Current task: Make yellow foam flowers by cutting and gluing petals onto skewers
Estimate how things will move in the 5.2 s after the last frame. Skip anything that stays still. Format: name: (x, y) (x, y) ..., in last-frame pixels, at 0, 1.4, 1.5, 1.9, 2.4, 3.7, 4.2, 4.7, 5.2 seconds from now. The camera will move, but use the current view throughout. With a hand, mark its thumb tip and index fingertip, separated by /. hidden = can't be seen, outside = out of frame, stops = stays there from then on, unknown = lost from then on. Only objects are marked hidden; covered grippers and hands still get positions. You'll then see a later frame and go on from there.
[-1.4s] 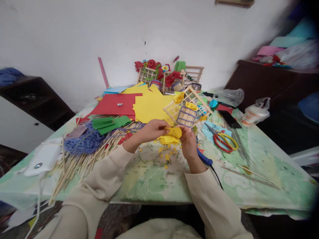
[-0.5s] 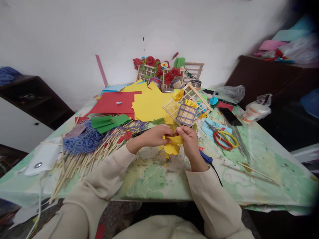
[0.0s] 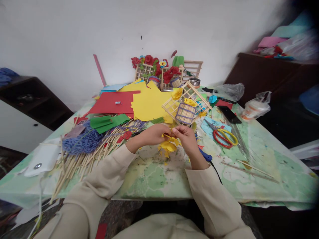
yellow foam flower on a thin stem: (172, 141) (172, 140) (173, 139) (175, 136) (171, 140) (171, 123) (172, 117) (169, 120) (173, 127)
left hand: (168, 138)/(171, 139) (165, 134)/(175, 137) (166, 135)/(174, 137) (173, 132)/(172, 133) (175, 138)/(174, 138) (171, 127)/(171, 127) (169, 121)/(170, 122) (171, 125)/(170, 122) (175, 132)/(173, 128)
right hand: (172, 129)/(174, 135) (178, 125)/(177, 129) (178, 125)/(178, 129) (181, 124)/(181, 128) (178, 126)/(177, 130) (174, 129)/(171, 131) (169, 129)/(168, 131) (166, 132)/(165, 135) (168, 133)/(165, 131)

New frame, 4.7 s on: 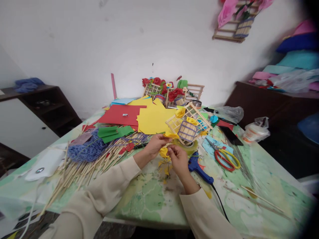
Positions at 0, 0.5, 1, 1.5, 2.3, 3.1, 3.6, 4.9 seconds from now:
yellow foam flower on a thin stem: (171, 136) (175, 144) (174, 143) (174, 143) (165, 134) (171, 132) (174, 139) (166, 133)
left hand: (174, 141)/(173, 138) (177, 149)/(176, 144) (176, 146)/(174, 143) (174, 145)/(174, 145) (170, 138)/(166, 135) (173, 139)/(172, 136) (175, 143)/(173, 141) (171, 137)/(167, 134)
right hand: (168, 148)/(166, 150) (170, 149)/(167, 147) (180, 151)/(185, 139) (170, 156)/(169, 146) (169, 149)/(168, 146) (168, 148)/(165, 151) (170, 148)/(167, 150) (164, 152)/(161, 153)

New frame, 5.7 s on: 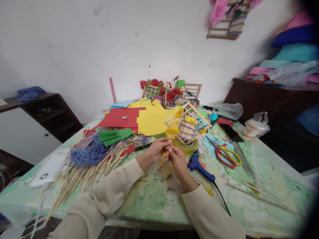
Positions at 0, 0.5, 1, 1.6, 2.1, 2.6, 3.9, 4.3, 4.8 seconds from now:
yellow foam flower on a thin stem: (172, 131) (168, 127) (167, 128) (175, 137) (177, 138) (177, 138) (172, 133) (164, 125) (162, 121)
blue hot glue gun: (198, 167) (193, 160) (195, 159) (188, 157) (188, 157) (189, 157) (196, 155) (201, 158) (188, 180)
left hand: (174, 141)/(172, 144) (169, 136)/(166, 138) (170, 138)/(167, 139) (179, 148)/(174, 149) (179, 149)/(174, 150) (179, 149)/(174, 149) (174, 142)/(171, 142) (165, 132)/(164, 131) (166, 132)/(163, 131)
right hand: (168, 148)/(166, 149) (197, 161)/(198, 154) (201, 167)/(200, 163) (183, 162)/(188, 164) (183, 159)/(189, 165) (184, 159)/(189, 166) (191, 157)/(197, 162) (201, 162)/(207, 160) (204, 131)/(204, 141)

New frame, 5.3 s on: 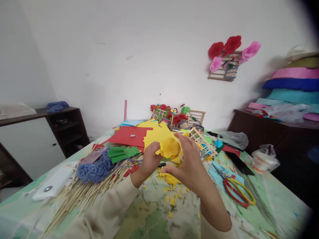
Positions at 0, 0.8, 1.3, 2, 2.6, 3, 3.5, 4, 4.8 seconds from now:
yellow foam flower on a thin stem: (170, 148) (175, 159) (177, 159) (174, 152) (175, 152) (174, 150) (172, 148) (172, 149) (169, 149)
left hand: (166, 150)/(167, 151) (172, 155)/(172, 158) (172, 157)/(173, 159) (171, 154)/(171, 155) (169, 153)/(170, 155) (171, 153)/(169, 156) (171, 153)/(171, 151) (170, 152)/(171, 152) (167, 152)/(168, 149)
right hand: (162, 164)/(175, 135) (173, 154)/(173, 149) (177, 152)/(176, 150) (178, 151)/(179, 144) (172, 154)/(173, 147) (170, 152)/(174, 143) (177, 148)/(182, 138) (177, 147)/(179, 138) (189, 143)/(189, 140)

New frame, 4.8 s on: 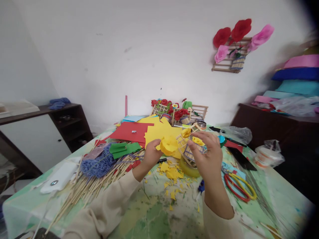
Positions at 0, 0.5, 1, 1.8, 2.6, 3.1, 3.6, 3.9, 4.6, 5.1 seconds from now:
yellow foam flower on a thin stem: (169, 145) (165, 142) (169, 146) (157, 129) (161, 127) (163, 132) (166, 134) (168, 135) (168, 136) (165, 134)
left hand: (167, 148)/(169, 145) (169, 147)/(168, 141) (167, 147)/(167, 148) (164, 141)/(161, 141) (164, 141)/(162, 140) (165, 143)/(162, 142) (167, 146)/(165, 145) (168, 146)/(166, 146) (169, 146)/(167, 146) (166, 144)/(164, 143)
right hand: (189, 141)/(190, 137) (163, 156)/(172, 137) (166, 152)/(171, 139) (161, 154)/(161, 157) (160, 153)/(160, 157) (167, 146)/(167, 147) (166, 145)/(166, 143) (168, 144)/(166, 142) (169, 144)/(168, 142) (168, 145)/(167, 145)

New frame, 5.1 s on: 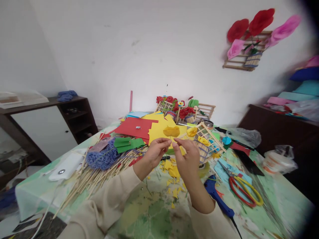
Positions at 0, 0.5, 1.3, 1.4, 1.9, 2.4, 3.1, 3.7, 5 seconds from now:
yellow foam flower on a thin stem: (171, 131) (170, 130) (174, 130) (172, 130) (168, 129) (170, 125) (178, 136) (175, 133) (178, 136)
left hand: (173, 142)/(170, 141) (171, 140)/(169, 140) (173, 141)/(171, 141) (172, 141)/(170, 140) (170, 140)/(167, 138) (170, 138)/(169, 138) (179, 149)/(177, 149) (176, 145)/(176, 146) (178, 148)/(177, 148)
right hand: (174, 143)/(173, 143) (199, 138)/(196, 145) (181, 140)/(183, 151) (180, 139)/(186, 155) (166, 148)/(164, 153) (165, 148)/(164, 156) (184, 137)/(190, 152) (180, 138)/(182, 150) (178, 143)/(174, 144)

